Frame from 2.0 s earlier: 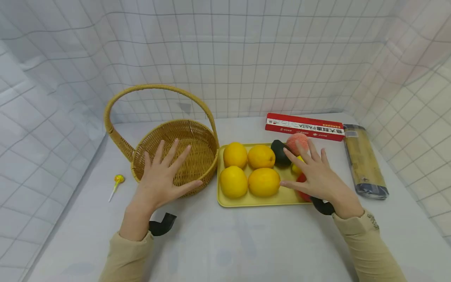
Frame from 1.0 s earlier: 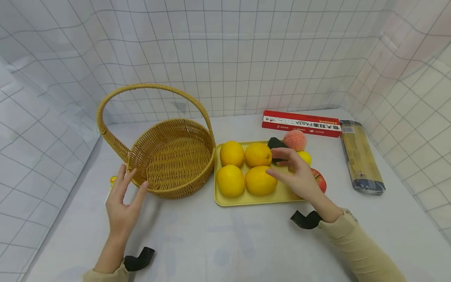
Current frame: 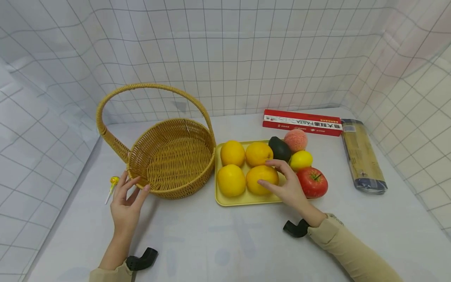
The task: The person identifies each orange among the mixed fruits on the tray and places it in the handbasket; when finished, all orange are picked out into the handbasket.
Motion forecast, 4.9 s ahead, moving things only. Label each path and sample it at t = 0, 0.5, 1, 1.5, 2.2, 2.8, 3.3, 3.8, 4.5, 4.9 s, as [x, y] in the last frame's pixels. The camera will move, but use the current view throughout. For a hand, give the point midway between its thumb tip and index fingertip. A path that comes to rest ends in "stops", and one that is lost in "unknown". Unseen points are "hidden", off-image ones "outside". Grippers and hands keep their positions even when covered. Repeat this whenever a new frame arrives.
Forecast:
yellow-orange orange: [261, 179] [261, 179] [262, 180] [262, 180] [261, 181] [261, 151] [200, 136] [179, 158] [180, 167] [189, 164]
right hand: [256, 172] [256, 174] [256, 174] [255, 175] [254, 175] [255, 144] [195, 132] [170, 156] [170, 164] [176, 152]

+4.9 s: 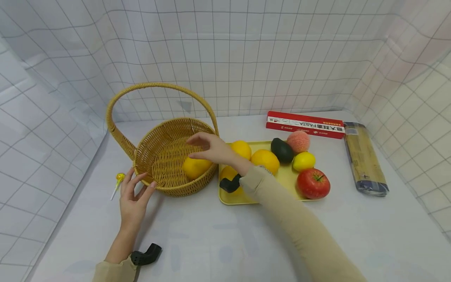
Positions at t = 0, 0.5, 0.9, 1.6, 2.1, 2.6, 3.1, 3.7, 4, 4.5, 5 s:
yellow-orange orange: [229, 175] [229, 175] [229, 175] [229, 175] [229, 175] [235, 178] [234, 179] [234, 179] [233, 179] [233, 179] [210, 153]
right hand: [182, 150] [213, 139] [229, 148] [227, 168] [226, 172] [225, 175] [226, 175] [225, 176] [225, 176] [224, 174] [202, 146]

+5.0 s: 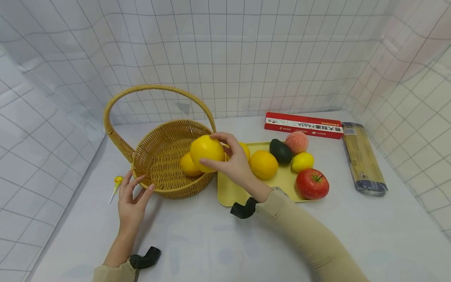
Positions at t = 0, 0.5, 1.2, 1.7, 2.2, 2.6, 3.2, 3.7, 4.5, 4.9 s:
yellow-orange orange: [207, 154] [181, 136] [187, 139] [170, 152] stops
right hand: [200, 148] [171, 131] [175, 134] [175, 140] [211, 137] [248, 130] [256, 144] [257, 149] [257, 152] [255, 154]

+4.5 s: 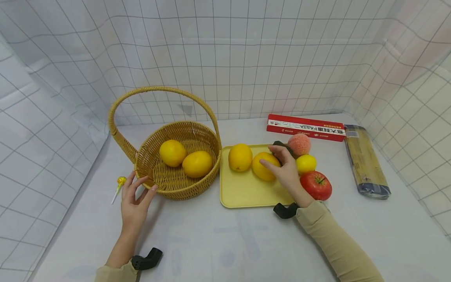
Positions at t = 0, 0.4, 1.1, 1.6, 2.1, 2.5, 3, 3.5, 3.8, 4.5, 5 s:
yellow-orange orange: [266, 167] [266, 166] [264, 167] [263, 171] [256, 169] [227, 153] [193, 141] [188, 136] [192, 140] [197, 148] [197, 148]
right hand: [259, 153] [257, 156] [255, 159] [253, 163] [246, 159] [216, 146] [179, 138] [175, 133] [174, 135] [193, 134] [228, 125]

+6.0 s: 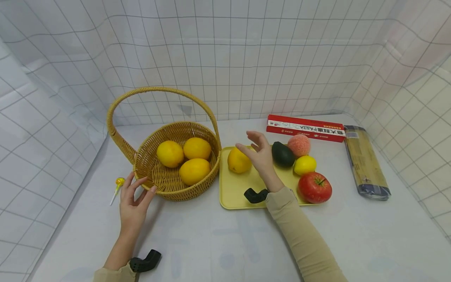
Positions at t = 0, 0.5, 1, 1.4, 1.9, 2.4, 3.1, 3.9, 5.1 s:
yellow-orange orange: [240, 160] [240, 160] [240, 160] [240, 160] [240, 159] [240, 159] [240, 159] [219, 148] hidden
right hand: [236, 138] [235, 143] [233, 146] [232, 149] [232, 150] [233, 151] [233, 153] [212, 142] unknown

